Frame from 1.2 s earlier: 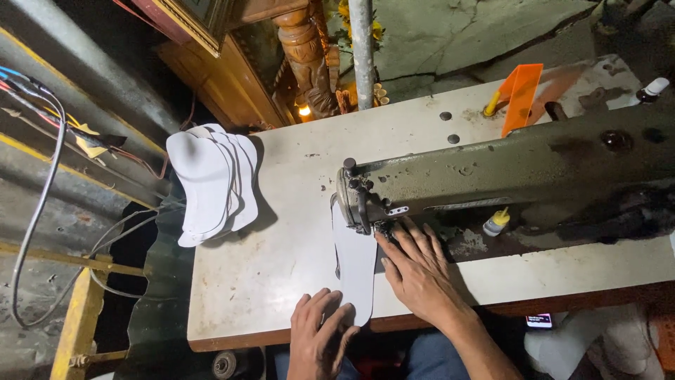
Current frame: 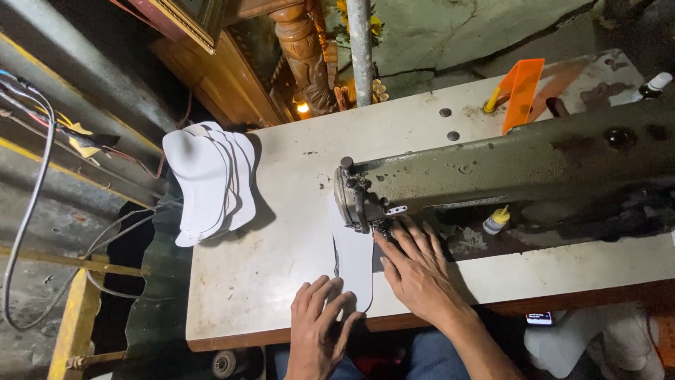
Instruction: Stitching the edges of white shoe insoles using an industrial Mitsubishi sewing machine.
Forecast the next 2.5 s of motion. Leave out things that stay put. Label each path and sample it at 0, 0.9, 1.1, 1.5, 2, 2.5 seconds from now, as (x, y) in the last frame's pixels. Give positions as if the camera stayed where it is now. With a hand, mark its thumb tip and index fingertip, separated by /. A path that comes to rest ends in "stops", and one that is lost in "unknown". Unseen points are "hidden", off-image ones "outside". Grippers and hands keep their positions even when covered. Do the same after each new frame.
white shoe insole: (353, 249) (355, 243) (354, 242) (353, 240) stops
left hand: (360, 314)/(350, 294) (368, 303)/(356, 282) (367, 303)/(357, 281) (369, 297)/(356, 277) (369, 292)/(358, 273) (368, 287)/(356, 268)

